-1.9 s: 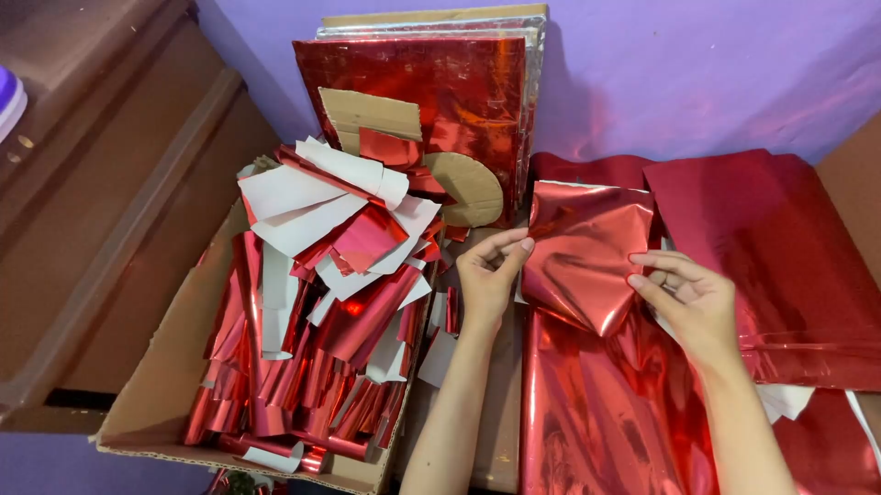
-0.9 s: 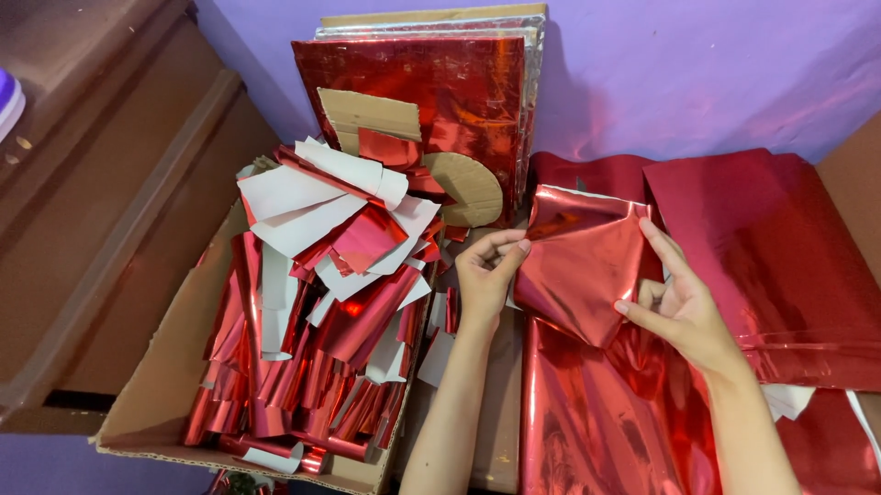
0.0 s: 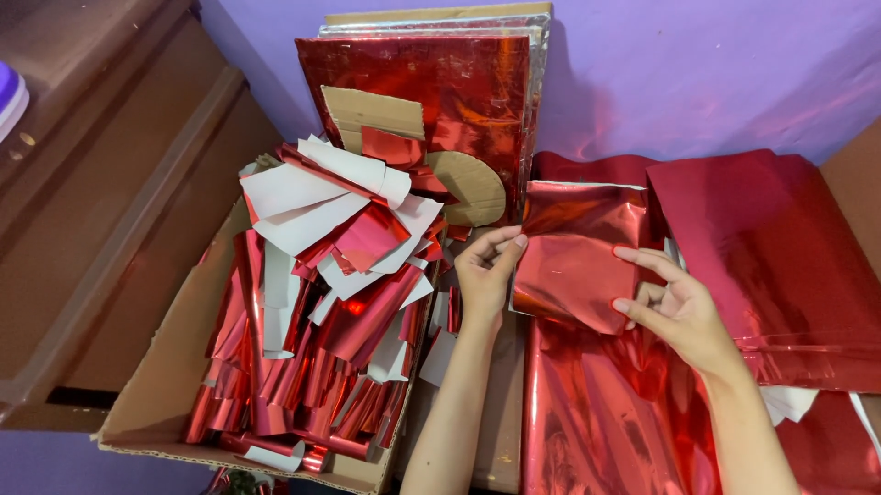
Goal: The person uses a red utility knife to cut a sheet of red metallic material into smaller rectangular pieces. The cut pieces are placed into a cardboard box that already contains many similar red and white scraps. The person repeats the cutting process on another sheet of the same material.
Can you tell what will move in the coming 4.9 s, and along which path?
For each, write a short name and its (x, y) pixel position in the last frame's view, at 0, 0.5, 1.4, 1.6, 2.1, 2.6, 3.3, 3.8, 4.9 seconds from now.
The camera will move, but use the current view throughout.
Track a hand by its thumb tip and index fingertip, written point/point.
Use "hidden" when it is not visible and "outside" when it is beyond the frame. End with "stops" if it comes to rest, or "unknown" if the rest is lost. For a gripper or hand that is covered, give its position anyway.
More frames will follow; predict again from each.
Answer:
folded red metallic sheet: (580, 254) (581, 259) (583, 304) (585, 312) (588, 306) (593, 289) (636, 226) (602, 234) (639, 238)
left hand: (524, 239)/(520, 230) (527, 240)/(525, 231) (550, 263)/(553, 254) (549, 267)/(553, 256) (555, 266)/(557, 267) (550, 259)/(550, 254) (542, 250)/(546, 228) (553, 259)/(550, 258) (577, 271)/(573, 267)
right hand: (620, 305)/(619, 254) (614, 344)/(643, 230) (652, 279)/(648, 258) (649, 282)/(653, 268) (663, 272)/(669, 264) (660, 273)/(661, 264) (674, 269)/(704, 246) (638, 289)/(652, 268) (622, 297)/(634, 263)

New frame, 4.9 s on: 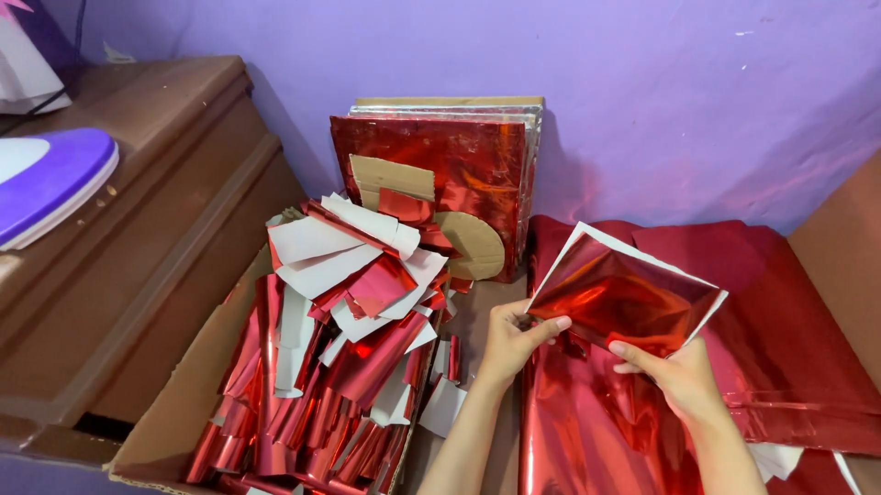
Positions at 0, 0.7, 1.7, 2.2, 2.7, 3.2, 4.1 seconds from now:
folded red metallic sheet: (624, 293) (611, 335) (656, 297) (683, 308) (689, 308) (656, 300) (627, 304)
red utility knife: hidden hidden (574, 290) (519, 292) (533, 286) (524, 294) (507, 286)
left hand: (569, 321)/(566, 318) (586, 347)/(578, 306) (559, 327)/(557, 303) (468, 286)/(485, 294) (460, 287)/(466, 277) (512, 291)/(485, 276) (514, 294)/(474, 266)
right hand: (612, 348)/(622, 316) (614, 352)/(600, 312) (668, 313)/(674, 298) (693, 318)/(720, 300) (699, 318)/(727, 303) (668, 323)/(689, 307) (633, 338)/(644, 322)

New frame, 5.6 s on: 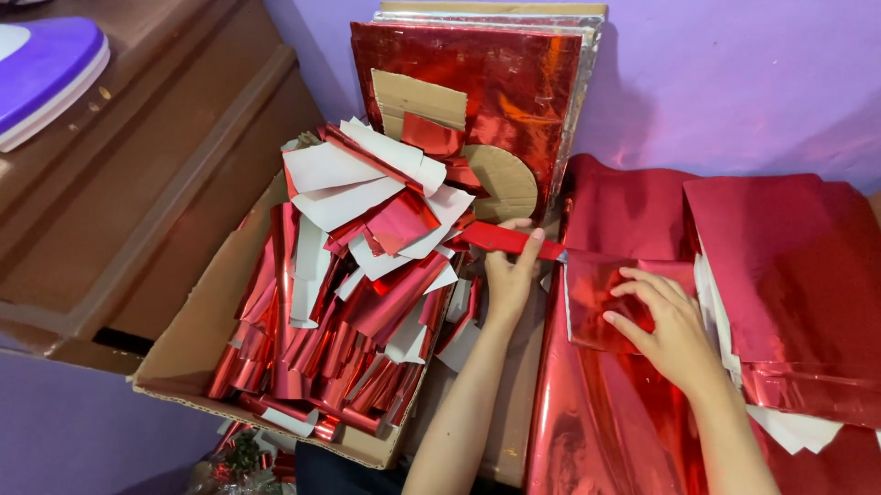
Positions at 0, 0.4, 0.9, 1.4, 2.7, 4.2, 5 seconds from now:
right hand: (610, 317)/(613, 297) (602, 318)/(594, 294) (590, 328)/(580, 294) (590, 335)/(578, 300) (591, 341)/(578, 304) (597, 348)/(576, 311) (596, 349)/(576, 312)

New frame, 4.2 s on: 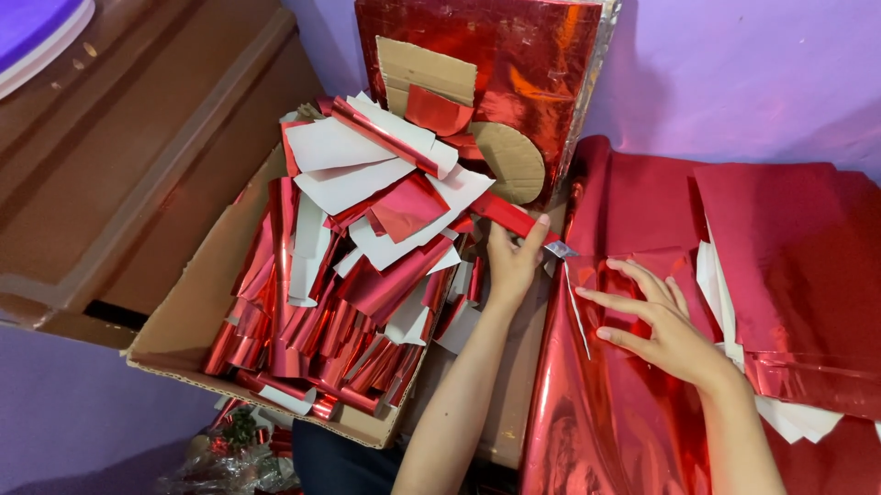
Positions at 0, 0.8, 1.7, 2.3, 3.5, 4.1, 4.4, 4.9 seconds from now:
left hand: (544, 219)/(530, 219) (549, 221)/(532, 220) (557, 224)/(544, 225) (559, 232)/(547, 234) (554, 224)/(540, 226) stops
right hand: (601, 332)/(581, 295) (599, 334)/(581, 296) (585, 338)/(579, 288) stops

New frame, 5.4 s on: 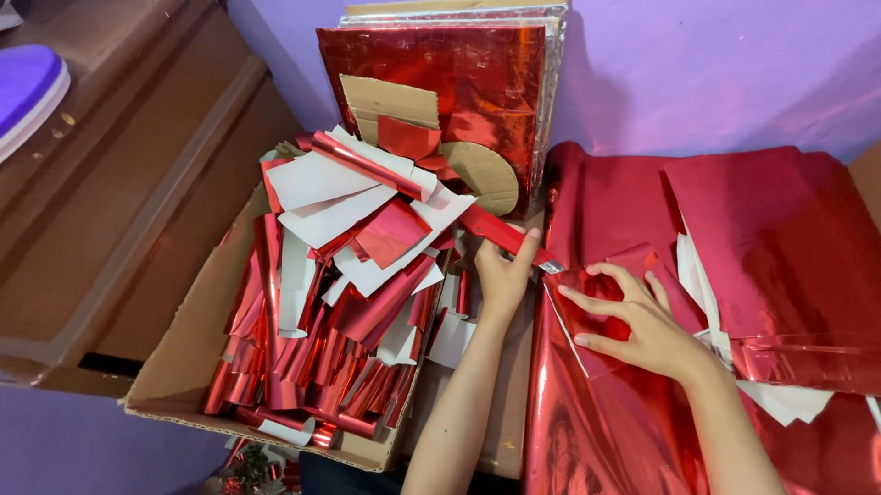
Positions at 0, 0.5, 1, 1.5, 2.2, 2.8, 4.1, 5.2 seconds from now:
red utility knife: (505, 237) (509, 233) (510, 235) (509, 240) (506, 238) (509, 242) (521, 246) (521, 247)
left hand: (536, 231)/(524, 232) (545, 235)/(531, 236) (547, 233)/(529, 236) (519, 224)/(521, 233) (530, 230)/(522, 228) (519, 228)/(513, 230) (524, 231)/(523, 235) (537, 224)/(525, 236)
right hand: (574, 345)/(562, 294) (574, 346)/(563, 294) (574, 345)/(562, 295) (578, 323)/(565, 299) (575, 337)/(561, 307) (575, 337)/(563, 303) (578, 341)/(558, 307) (573, 356)/(565, 286)

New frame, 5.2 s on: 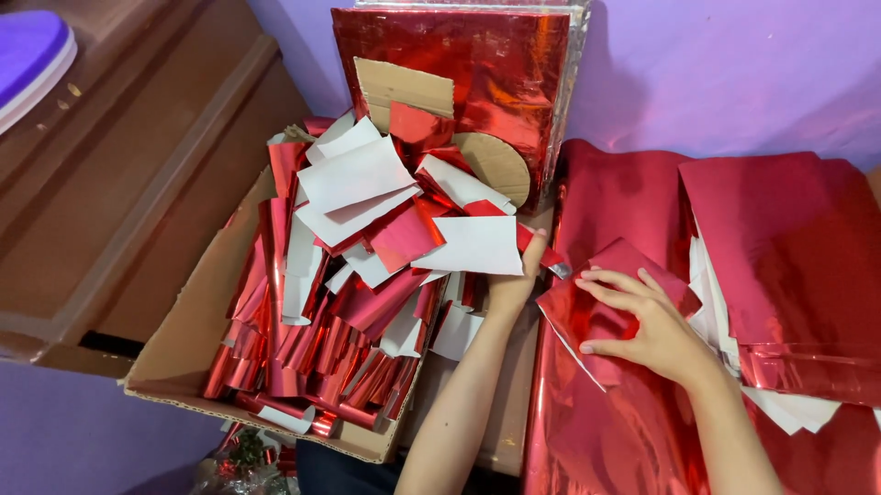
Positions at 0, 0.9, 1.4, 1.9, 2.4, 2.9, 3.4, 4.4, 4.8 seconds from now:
left hand: (548, 221)/(534, 232) (534, 222)/(517, 220) (538, 216)/(507, 214) (546, 221)/(525, 228) (555, 221)/(544, 231) (538, 226)/(533, 239) (543, 224)/(542, 239) (547, 218)/(544, 243) (545, 225)/(546, 251)
right hand: (579, 356)/(575, 285) (575, 357)/(564, 296) (572, 358)/(562, 297) (572, 360)/(564, 297) (571, 359)/(562, 298) (572, 355)/(566, 288) (572, 357)/(565, 293) stops

